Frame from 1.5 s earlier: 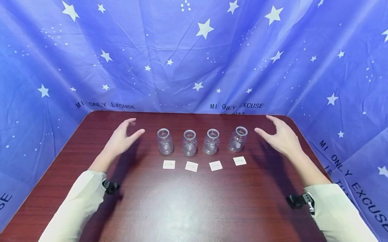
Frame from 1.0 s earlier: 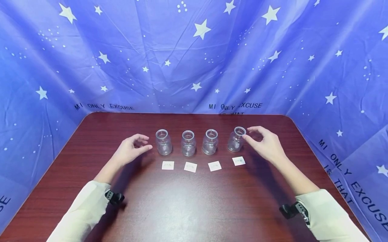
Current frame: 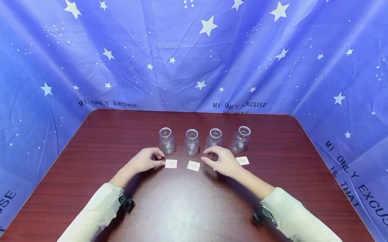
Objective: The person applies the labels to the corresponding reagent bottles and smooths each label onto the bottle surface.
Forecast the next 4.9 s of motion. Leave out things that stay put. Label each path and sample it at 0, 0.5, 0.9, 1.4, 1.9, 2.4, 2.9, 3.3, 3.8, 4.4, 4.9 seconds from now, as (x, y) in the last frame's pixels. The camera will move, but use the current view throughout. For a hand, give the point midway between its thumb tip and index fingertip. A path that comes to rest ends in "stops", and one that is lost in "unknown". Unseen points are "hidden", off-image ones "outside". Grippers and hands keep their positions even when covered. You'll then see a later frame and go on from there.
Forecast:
left hand: (165, 162) (167, 164) (168, 164) (168, 165) (167, 165) (168, 164) (167, 166) (169, 165) (174, 167) (177, 166) (178, 163)
right hand: (206, 157) (188, 164) (179, 165) (178, 166) (177, 166) (179, 165) (180, 164) (178, 162) (178, 166) (180, 166) (180, 163)

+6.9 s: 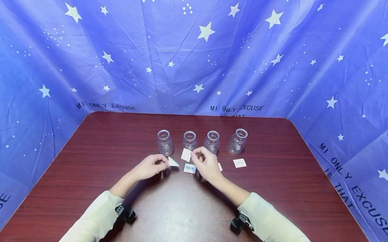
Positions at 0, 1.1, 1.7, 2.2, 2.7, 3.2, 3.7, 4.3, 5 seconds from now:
white handwritten label: (186, 155) (189, 156) (185, 157) (180, 158) (179, 160) (178, 158) (178, 158) (178, 159) (170, 157)
pale label backing paper: (173, 162) (167, 168) stops
left hand: (171, 167) (161, 174) (162, 167) (171, 163) (179, 161) (177, 160) (176, 160) (174, 161) (167, 159)
right hand: (195, 155) (197, 156) (192, 158) (187, 159) (184, 163) (181, 165) (182, 164) (187, 158) (179, 157)

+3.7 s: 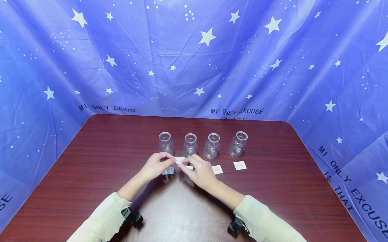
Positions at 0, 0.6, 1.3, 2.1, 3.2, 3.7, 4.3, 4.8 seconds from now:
white handwritten label: (179, 160) (179, 161) (171, 159) (166, 154) (166, 152) stops
left hand: (177, 162) (175, 163) (168, 161) (163, 156) (162, 154) (160, 148) (163, 146) (163, 146)
right hand: (183, 166) (188, 160) (180, 159) (173, 154) (173, 152) (173, 149) (171, 146) (173, 145)

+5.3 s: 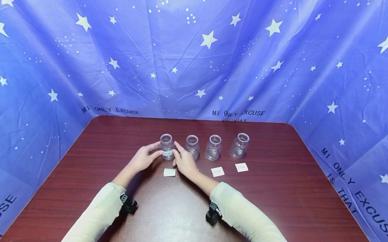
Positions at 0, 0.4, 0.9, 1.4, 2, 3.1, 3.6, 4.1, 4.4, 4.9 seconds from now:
left hand: (164, 147) (163, 149) (163, 151) (165, 152) (164, 153) (183, 167) (190, 171) stops
right hand: (176, 146) (176, 148) (174, 149) (174, 149) (176, 152) (193, 168) (199, 175) stops

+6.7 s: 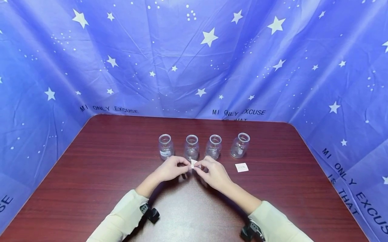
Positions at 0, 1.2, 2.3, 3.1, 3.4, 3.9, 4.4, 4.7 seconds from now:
white handwritten label: (193, 164) (196, 164) (207, 159) (205, 161) (204, 161) (202, 161) (200, 161) (199, 161)
left hand: (193, 169) (194, 170) (195, 175) (191, 178) (191, 177) (195, 169) (198, 164) (198, 161)
right hand: (197, 169) (205, 165) (216, 159) (214, 161) (214, 161) (211, 162) (208, 162) (204, 165)

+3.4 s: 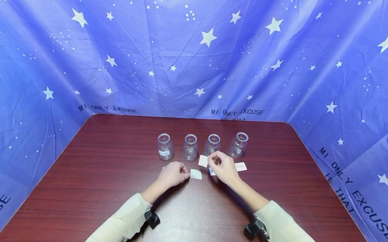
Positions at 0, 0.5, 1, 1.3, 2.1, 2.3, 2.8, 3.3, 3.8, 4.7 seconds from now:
white handwritten label: (203, 161) (201, 161) (198, 160) (197, 160) (195, 157) (194, 158) (194, 158) (193, 160) (192, 159) (191, 155)
left hand: (190, 177) (194, 168) (197, 163) (196, 160) (192, 157) (192, 157) (192, 158) (190, 160) (190, 160) (188, 157)
right hand: (212, 161) (210, 161) (206, 161) (203, 164) (199, 165) (203, 159) (202, 157) (200, 161) (200, 159) (199, 155)

